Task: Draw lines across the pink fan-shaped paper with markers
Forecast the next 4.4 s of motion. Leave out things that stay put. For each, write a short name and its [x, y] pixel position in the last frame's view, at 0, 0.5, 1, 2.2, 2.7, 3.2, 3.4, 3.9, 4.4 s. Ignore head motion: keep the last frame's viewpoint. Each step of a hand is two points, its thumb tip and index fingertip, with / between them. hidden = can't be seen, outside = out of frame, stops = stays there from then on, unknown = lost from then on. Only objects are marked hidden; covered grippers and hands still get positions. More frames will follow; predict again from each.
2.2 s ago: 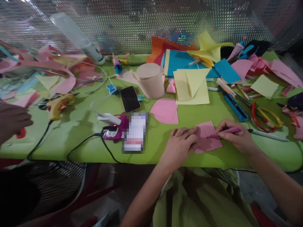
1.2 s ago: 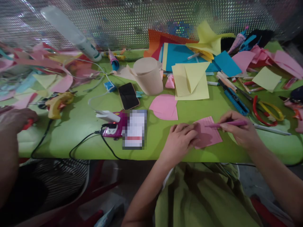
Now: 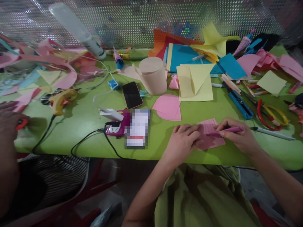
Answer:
pink marker: [226, 131] [230, 142] [226, 124] [223, 132] [227, 146] [221, 126] [219, 125] [219, 128] [222, 141]
right hand: [219, 131]/[219, 133] [221, 142]/[222, 144] [218, 123]/[217, 124] [215, 132]/[216, 135] [218, 146]/[220, 149] [213, 125]/[212, 125] [211, 124]/[210, 123] [211, 127]/[212, 128] [214, 140]/[214, 142]

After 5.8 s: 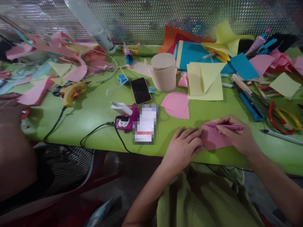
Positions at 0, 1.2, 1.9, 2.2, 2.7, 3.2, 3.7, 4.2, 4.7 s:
pink marker: [224, 126] [231, 145] [223, 129] [222, 130] [226, 140] [234, 150] [270, 144] [230, 132] [221, 133]
left hand: [204, 147]/[202, 145] [204, 145]/[201, 143] [203, 147]/[201, 145] [203, 146]/[201, 144] [203, 145]/[200, 144] [202, 146]/[201, 143] [201, 146]/[201, 146] [212, 156]/[208, 152] [211, 156]/[208, 151]
right hand: [217, 125]/[216, 125] [222, 144]/[224, 146] [215, 128]/[215, 127] [215, 130]/[214, 130] [217, 140]/[217, 143] [224, 150]/[224, 152] [261, 140]/[260, 137] [223, 131]/[223, 131] [216, 131]/[215, 132]

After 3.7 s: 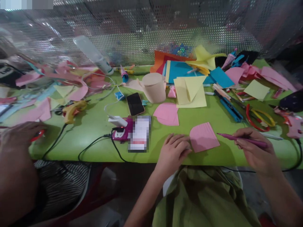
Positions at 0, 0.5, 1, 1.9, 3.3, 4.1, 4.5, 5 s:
pink marker: [243, 140] [212, 133] [206, 135] [220, 130] [207, 132] [217, 129] [224, 127] [227, 127]
left hand: [190, 148]/[190, 149] [200, 158]/[197, 154] [199, 157]/[197, 153] [197, 156]/[200, 150] [199, 157]/[198, 153] [198, 157]/[200, 151] stops
right hand: [236, 137]/[235, 135] [206, 133]/[207, 133] [201, 134]/[201, 135] [214, 129]/[215, 130] [197, 133]/[199, 133] [207, 127]/[210, 130] [214, 125]/[217, 128] [214, 124]/[218, 125]

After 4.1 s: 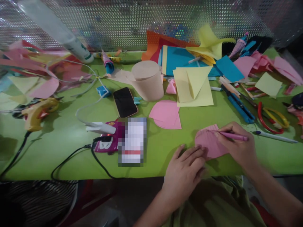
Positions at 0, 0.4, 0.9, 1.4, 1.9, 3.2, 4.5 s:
pink marker: [229, 135] [238, 133] [242, 134] [221, 146] [221, 146] hidden [232, 143]
left hand: [206, 168]/[208, 160] [204, 167]/[208, 160] [205, 167]/[209, 159] [209, 169]/[205, 163] [208, 169]/[205, 164] [205, 173]/[205, 169] [206, 172]/[206, 167]
right hand: [216, 133]/[220, 135] [224, 129]/[228, 132] [226, 128]/[230, 129] [210, 145]/[211, 145] [211, 143]/[213, 144] unknown

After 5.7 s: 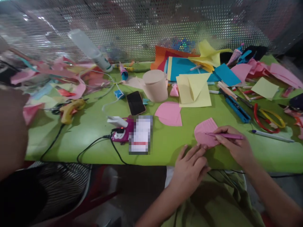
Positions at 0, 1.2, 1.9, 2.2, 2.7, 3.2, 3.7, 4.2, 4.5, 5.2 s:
pink marker: [225, 135] [228, 134] [235, 132] [238, 131] [244, 130] [266, 140] [264, 150] [257, 115] [243, 82] [245, 82]
left hand: [208, 166]/[206, 164] [209, 164]/[208, 163] [206, 163]/[207, 162] [206, 163]/[207, 163] [201, 155]/[207, 155] [229, 146]/[233, 143] [243, 152]/[245, 150] [250, 118]/[245, 123] [243, 82]/[238, 87] [234, 86]/[237, 90]
right hand: [215, 135]/[214, 134] [217, 132]/[220, 133] [225, 130]/[228, 131] [228, 127]/[230, 129] [242, 129]/[239, 129] [278, 142]/[271, 141] [287, 154]/[276, 156] [276, 145]/[265, 131] [254, 146]/[245, 137] [256, 147]/[246, 139]

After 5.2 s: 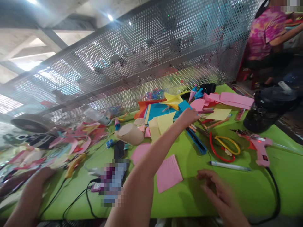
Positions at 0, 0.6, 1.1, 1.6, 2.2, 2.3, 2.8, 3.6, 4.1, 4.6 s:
pink fan-shaped paper with lines: [169, 173] [169, 173] [169, 173] [169, 173] [169, 173] [169, 172] [180, 169] stops
white marker with red end: hidden [185, 129] [194, 171] [173, 218] [187, 187] [179, 170] [181, 154] [180, 154] [181, 155] [182, 157]
left hand: [194, 118]/[198, 121] [178, 121]/[178, 125] [176, 182]/[176, 165] [155, 222]/[166, 208] [146, 194]/[152, 196] [159, 188]/[160, 187] [172, 184]/[174, 177] [172, 183]/[172, 178] [172, 184]/[172, 180] [172, 183]/[171, 181]
right hand: [202, 185]/[197, 176] [208, 175]/[208, 162] [185, 181]/[185, 176] [172, 220]/[174, 203] [183, 185]/[184, 180] [174, 169]/[177, 163] [175, 154]/[179, 154] [173, 155]/[178, 155] [174, 156]/[179, 156] [176, 158]/[179, 159]

